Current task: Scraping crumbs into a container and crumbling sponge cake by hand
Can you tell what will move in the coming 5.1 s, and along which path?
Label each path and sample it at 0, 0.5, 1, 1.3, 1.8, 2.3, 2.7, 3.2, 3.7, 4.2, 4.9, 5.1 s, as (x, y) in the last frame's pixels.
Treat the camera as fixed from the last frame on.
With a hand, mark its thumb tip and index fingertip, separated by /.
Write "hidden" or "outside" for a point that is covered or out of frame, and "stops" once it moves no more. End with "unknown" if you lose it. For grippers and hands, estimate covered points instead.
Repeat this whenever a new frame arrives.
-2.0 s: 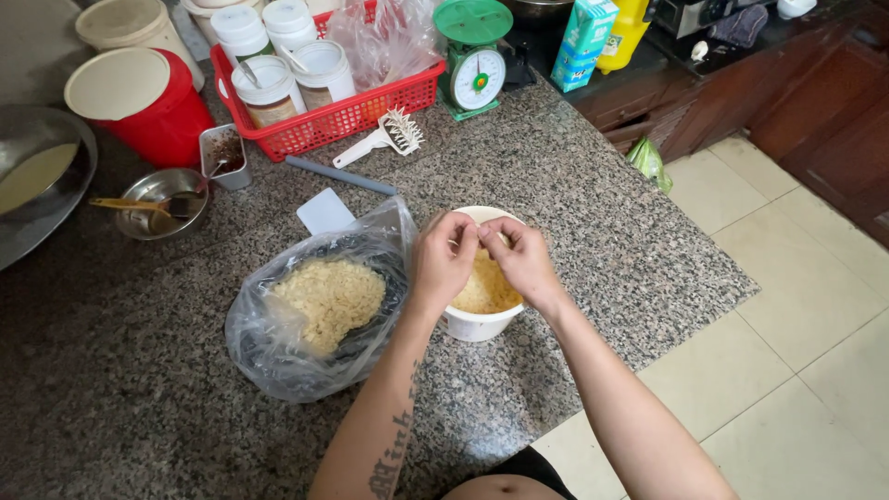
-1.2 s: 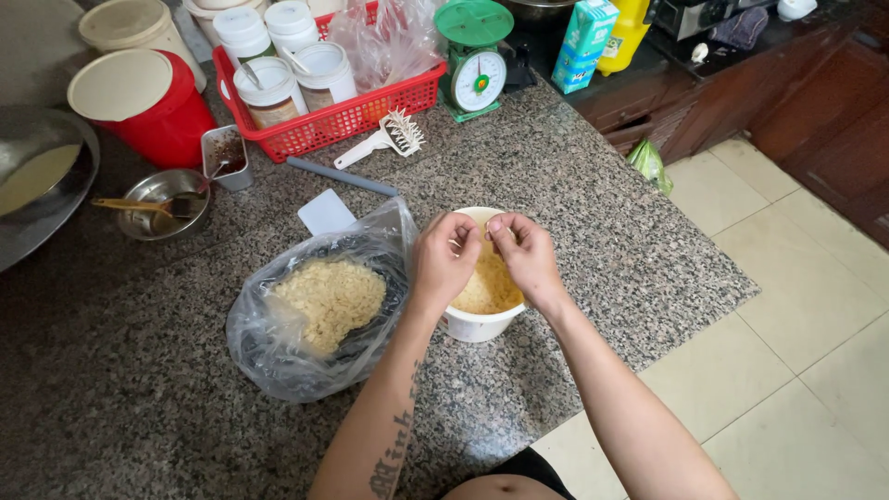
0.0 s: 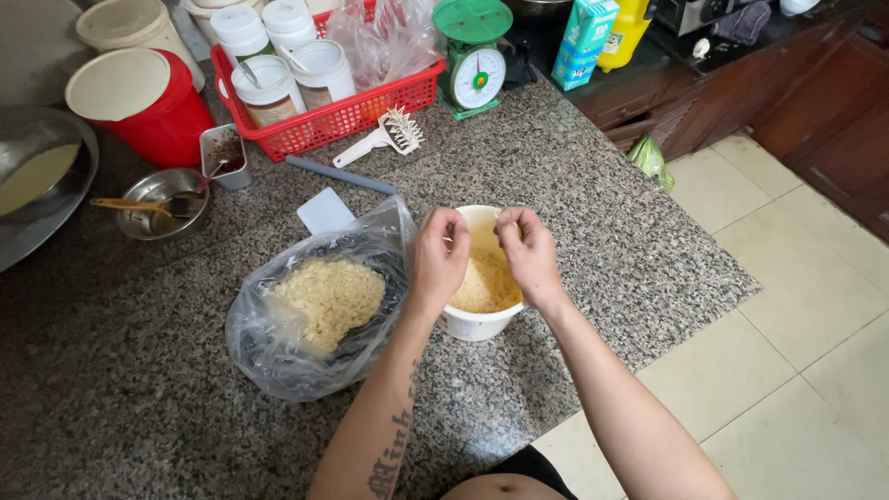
left hand: (461, 224)/(461, 228) (481, 233)/(478, 223) (462, 220)/(465, 223) (483, 240)/(485, 233) (470, 225)/(472, 228) (477, 230)/(474, 232) (475, 227)/(472, 231) (463, 224)/(463, 226) (465, 223)/(467, 226) (471, 227)/(473, 232) (461, 220)/(463, 222) (475, 228)/(475, 231)
right hand: (502, 222)/(496, 223) (489, 241)/(487, 196) (496, 228)/(488, 200) (493, 227)/(479, 203) (486, 227)/(476, 220) (483, 227)/(476, 226) (495, 223)/(485, 218) (494, 222)/(485, 222) (500, 219)/(490, 222) (483, 226)/(480, 227) (491, 223)/(485, 226) (494, 220)/(488, 224)

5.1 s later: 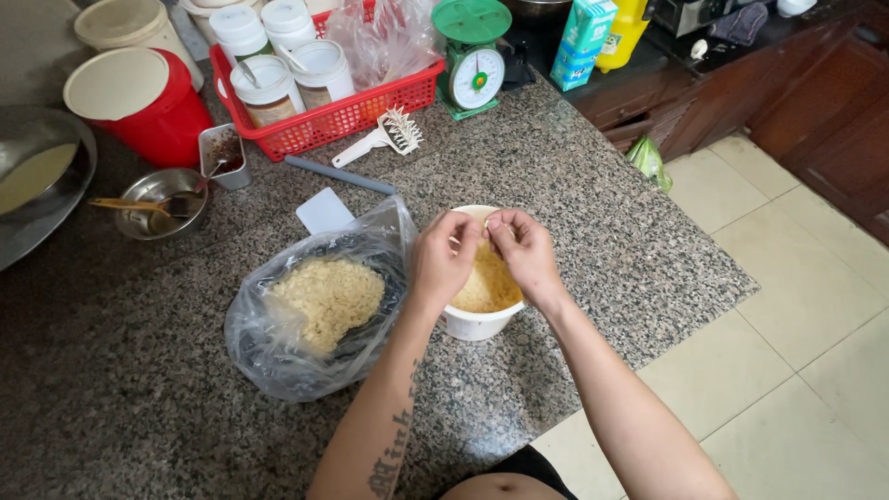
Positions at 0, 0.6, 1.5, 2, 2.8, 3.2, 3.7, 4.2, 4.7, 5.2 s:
pale sponge cake piece: (486, 226) (501, 234) (500, 233) (500, 235) (506, 232) (486, 233) (481, 230) (480, 226) (502, 235) (485, 227)
right hand: (494, 218)/(488, 223) (484, 226)/(483, 226) (488, 224)/(483, 228) (481, 224)/(478, 226) (485, 227)/(487, 217) (486, 238)/(483, 196) (488, 229)/(480, 200) (490, 228)/(478, 219) (484, 227)/(482, 228) (488, 220)/(483, 224)

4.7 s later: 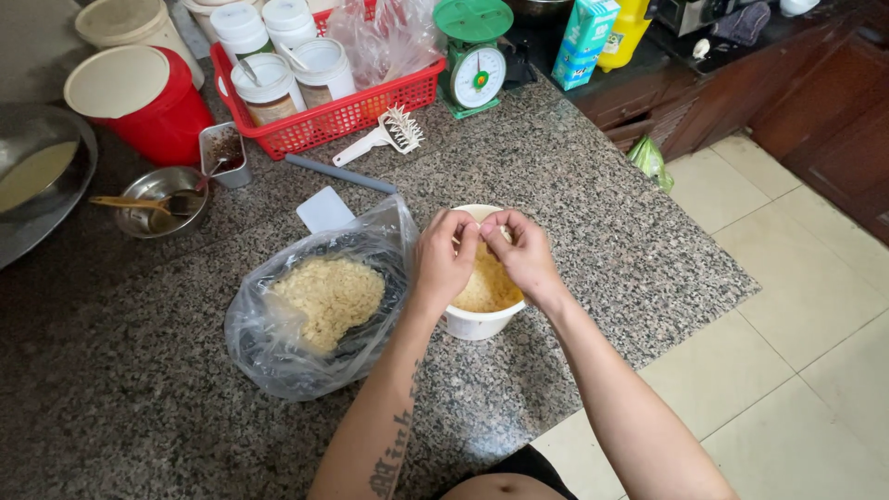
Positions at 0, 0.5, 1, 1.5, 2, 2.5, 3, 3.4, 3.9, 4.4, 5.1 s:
pale sponge cake piece: (503, 233) (486, 225) (488, 226) (487, 227) (481, 223) (492, 223) (489, 226) (500, 232) (497, 235) (487, 227) (498, 230)
right hand: (485, 225)/(483, 227) (489, 218)/(484, 222) (496, 215)/(490, 215) (494, 216)/(487, 216) (485, 223)/(481, 218) (496, 215)/(488, 220) (491, 218)/(486, 220) (483, 223)/(480, 225) (478, 235)/(484, 224) (490, 228)/(486, 199) (484, 220)/(482, 223)

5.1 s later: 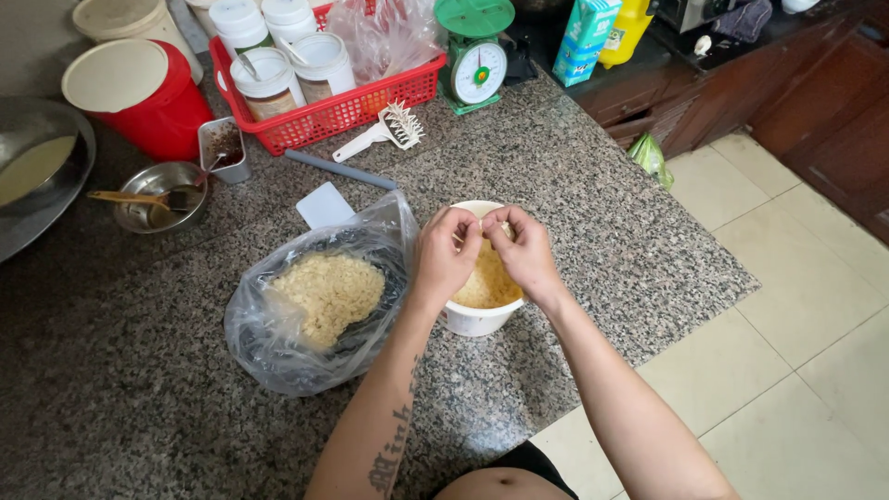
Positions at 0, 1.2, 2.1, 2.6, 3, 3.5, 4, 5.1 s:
right hand: (486, 218)/(484, 221) (480, 225)/(479, 225) (489, 220)/(484, 220) (484, 222)/(481, 223) (481, 230)/(489, 218) (483, 232)/(478, 199) (493, 222)/(481, 211) (495, 216)/(489, 217)

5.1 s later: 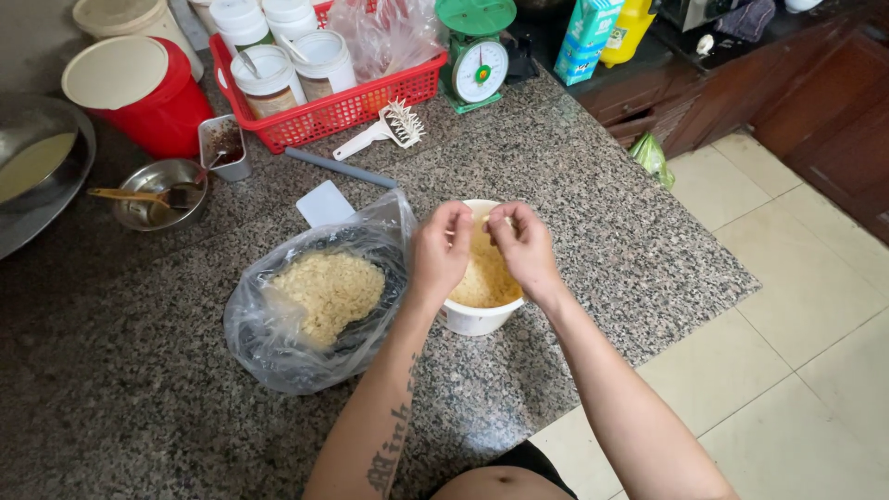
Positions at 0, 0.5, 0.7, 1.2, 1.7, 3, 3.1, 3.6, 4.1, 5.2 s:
pale sponge cake piece: (489, 221) (495, 225) (486, 221) (504, 227) (505, 229) (507, 230) (508, 230) (494, 222) (500, 227) (503, 229)

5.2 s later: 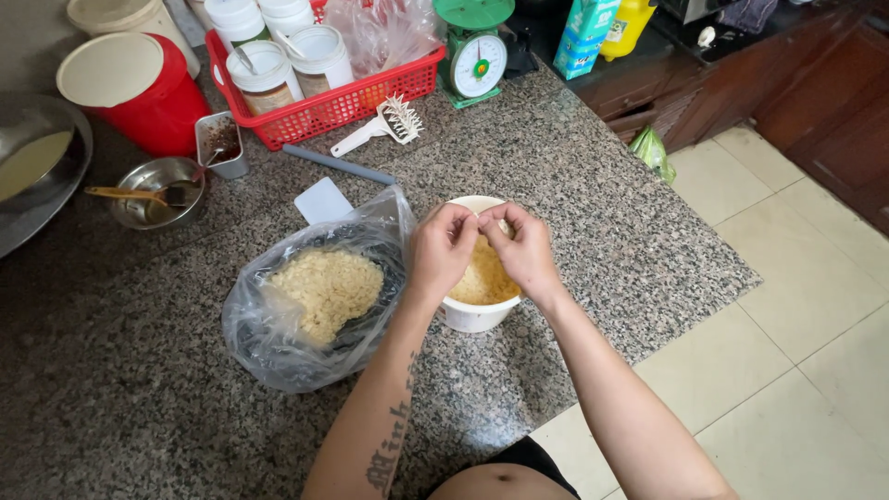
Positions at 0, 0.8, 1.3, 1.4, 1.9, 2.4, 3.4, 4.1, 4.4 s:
pale sponge cake piece: (501, 226) (501, 226) (505, 222) (508, 220) (500, 225) (504, 217) (504, 215) (483, 218) (487, 219)
left hand: (474, 219)/(473, 223) (475, 220)/(472, 223) (456, 213)/(456, 216) (452, 210)/(454, 215) (471, 224)/(469, 225) (458, 220)/(458, 224) (444, 208)/(450, 208) (470, 219)/(469, 220) (461, 213)/(463, 218)
right hand: (481, 218)/(478, 218) (480, 218)/(477, 222) (492, 215)/(486, 214) (496, 208)/(490, 211) (482, 216)/(479, 218) (500, 223)/(500, 193) (504, 211)/(498, 193) (485, 216)/(476, 213) (491, 213)/(484, 215)

